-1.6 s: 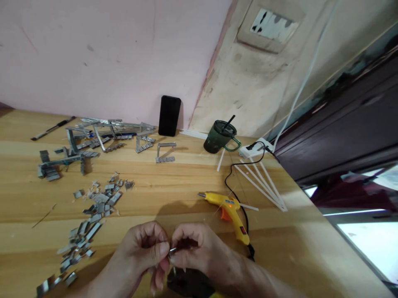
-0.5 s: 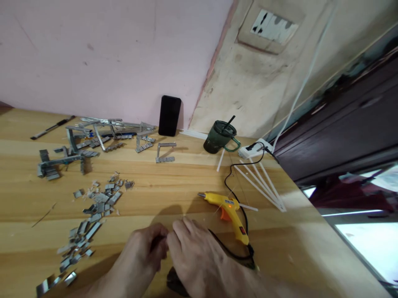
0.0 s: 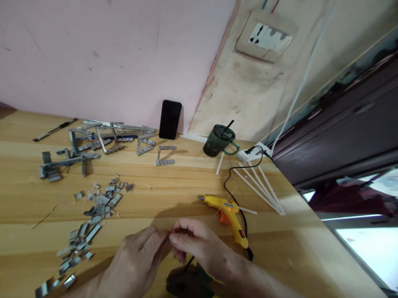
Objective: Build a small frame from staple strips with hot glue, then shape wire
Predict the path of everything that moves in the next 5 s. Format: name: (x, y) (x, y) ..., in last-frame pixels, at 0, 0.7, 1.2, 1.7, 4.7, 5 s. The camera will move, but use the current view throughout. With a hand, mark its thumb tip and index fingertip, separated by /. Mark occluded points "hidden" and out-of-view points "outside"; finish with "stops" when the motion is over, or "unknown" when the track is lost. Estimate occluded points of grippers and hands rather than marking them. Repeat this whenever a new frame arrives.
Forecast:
pliers with yellow-green handles: (193, 284) (193, 284) (193, 284) (193, 284) (190, 269) (190, 266)
long thin metal strip: hidden (170, 252) (171, 256) hidden (162, 226) (161, 225)
left hand: (162, 242)/(171, 246) (173, 238)/(164, 246) (176, 246)/(164, 255) (168, 250)/(172, 266) (153, 236)/(160, 239) (151, 232)/(158, 234)
right hand: (169, 240)/(175, 244) (171, 262)/(175, 260) (174, 266)/(175, 261) (181, 252)/(176, 257) outside/(181, 284) outside/(187, 287)

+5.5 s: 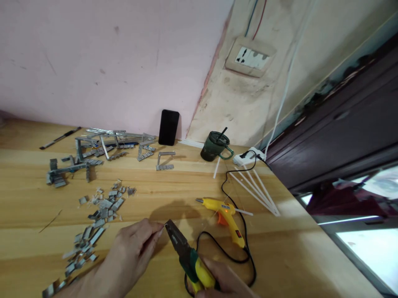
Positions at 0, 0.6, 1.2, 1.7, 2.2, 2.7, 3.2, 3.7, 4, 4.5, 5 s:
pliers with yellow-green handles: (189, 260) (194, 259) (202, 250) (197, 257) (188, 265) stops
long thin metal strip: (163, 227) (161, 234) (157, 222) (158, 222) (157, 224) (161, 230) (162, 224) (162, 225) (164, 231) (164, 239) (166, 232)
short thin metal strip: hidden (166, 242) (161, 228) (162, 228) (163, 229) (167, 237) (169, 228) (167, 232) (168, 240) (171, 234) (173, 229)
left hand: (157, 231)/(165, 233) (167, 225)/(156, 237) (163, 214)/(151, 230) (163, 215)/(152, 229) (163, 213)/(150, 234) (165, 221)/(156, 241) (164, 225)/(165, 224) (165, 226)/(165, 226) (169, 233)/(169, 240) (169, 234)/(166, 245) (171, 237)/(169, 236)
right hand: outside/(194, 288) (200, 292)/(184, 246) (206, 283)/(197, 266) (208, 284)/(190, 247) (200, 282)/(190, 242) (172, 242)/(176, 255) (170, 239)/(174, 243) (166, 245)/(172, 248) (165, 248)/(170, 253) (174, 235)/(177, 241) (174, 230)/(180, 238)

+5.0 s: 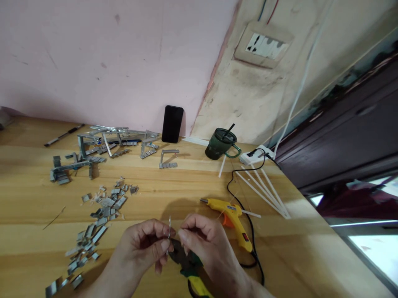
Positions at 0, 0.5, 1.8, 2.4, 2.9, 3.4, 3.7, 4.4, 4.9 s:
short thin metal strip: (177, 231) (180, 227) (182, 222) (179, 225) (178, 225) (177, 226) (174, 225) hidden hidden
left hand: (174, 240)/(171, 238) (173, 239)/(168, 244) (173, 237)/(165, 243) (173, 237)/(166, 243) (169, 236)/(164, 246) (170, 239)/(175, 238) (167, 239)/(174, 242) (174, 235)/(167, 244) (170, 240)/(167, 252)
right hand: (177, 232)/(184, 242) (184, 226)/(189, 238) (192, 224)/(187, 232) (190, 228)/(182, 232) (190, 231)/(180, 236) (183, 232)/(174, 236) (181, 232)/(171, 241) (184, 243)/(173, 251) (178, 241)/(175, 261)

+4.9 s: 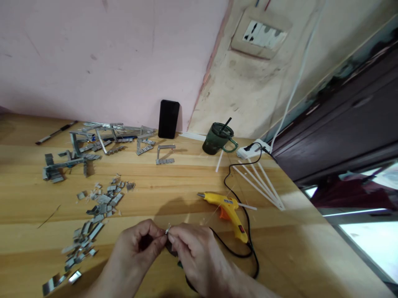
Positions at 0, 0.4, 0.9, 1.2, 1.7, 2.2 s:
long thin metal strip: (167, 232) (166, 229) (166, 227) (167, 230) (167, 229) (168, 243)
left hand: (166, 235)/(163, 246) (166, 229)/(162, 240) (162, 229)/(162, 241) (160, 236)/(165, 243) (165, 226)/(162, 239) (171, 235)/(163, 246)
right hand: (174, 235)/(171, 255) (169, 230)/(170, 233) (167, 232)/(177, 241) (167, 237)/(176, 246) (166, 239)/(171, 246) (168, 243)/(172, 241)

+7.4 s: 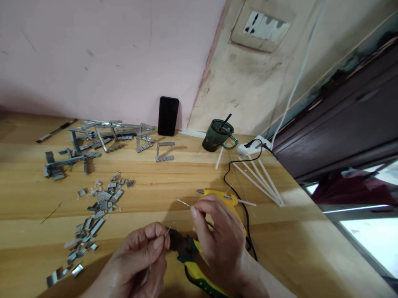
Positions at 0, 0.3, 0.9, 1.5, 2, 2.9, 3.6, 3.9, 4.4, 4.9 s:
long thin metal strip: hidden (166, 235) (169, 239) (169, 238) (166, 234) (162, 230) (172, 242) (168, 236) stops
short thin metal strip: (185, 204) (175, 217) (173, 225) (172, 228) (175, 224) (175, 223) (168, 223) (171, 218) (169, 220) (168, 223)
right hand: (193, 212)/(189, 221) (189, 223)/(183, 231) (178, 223)/(177, 237) (177, 228)/(170, 241) (186, 223)/(179, 233) (186, 224)/(180, 232) (183, 229)/(176, 237) (187, 225)/(178, 230) (184, 225)/(176, 233) (183, 226)/(172, 234)

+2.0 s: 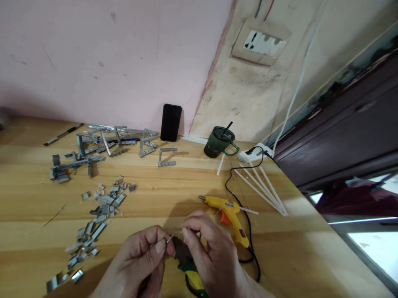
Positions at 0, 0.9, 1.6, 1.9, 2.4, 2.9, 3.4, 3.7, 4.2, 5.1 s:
long thin metal strip: (169, 239) (165, 235) (174, 247) (171, 242) (170, 239) (170, 240) (167, 243) (170, 244) (171, 243) (155, 239)
short thin metal strip: (178, 229) (178, 228) (171, 228) (174, 223) (172, 225) (171, 228) (172, 224) (168, 227) (169, 229) (162, 240)
left hand: (172, 240)/(170, 251) (167, 235)/(157, 229) (176, 254)/(176, 254) (172, 250)/(175, 249) (174, 245)/(177, 244) (172, 244)/(177, 246) (172, 243)/(175, 245) (173, 246)/(175, 249) (173, 246)/(174, 250) (159, 241)/(159, 245)
right hand: (188, 229)/(182, 239) (189, 230)/(183, 237) (186, 235)/(178, 243) (189, 231)/(180, 236) (187, 231)/(178, 238) (185, 232)/(175, 239) (184, 226)/(180, 236) (181, 231)/(174, 243) (183, 231)/(176, 242) (171, 240)/(169, 253)

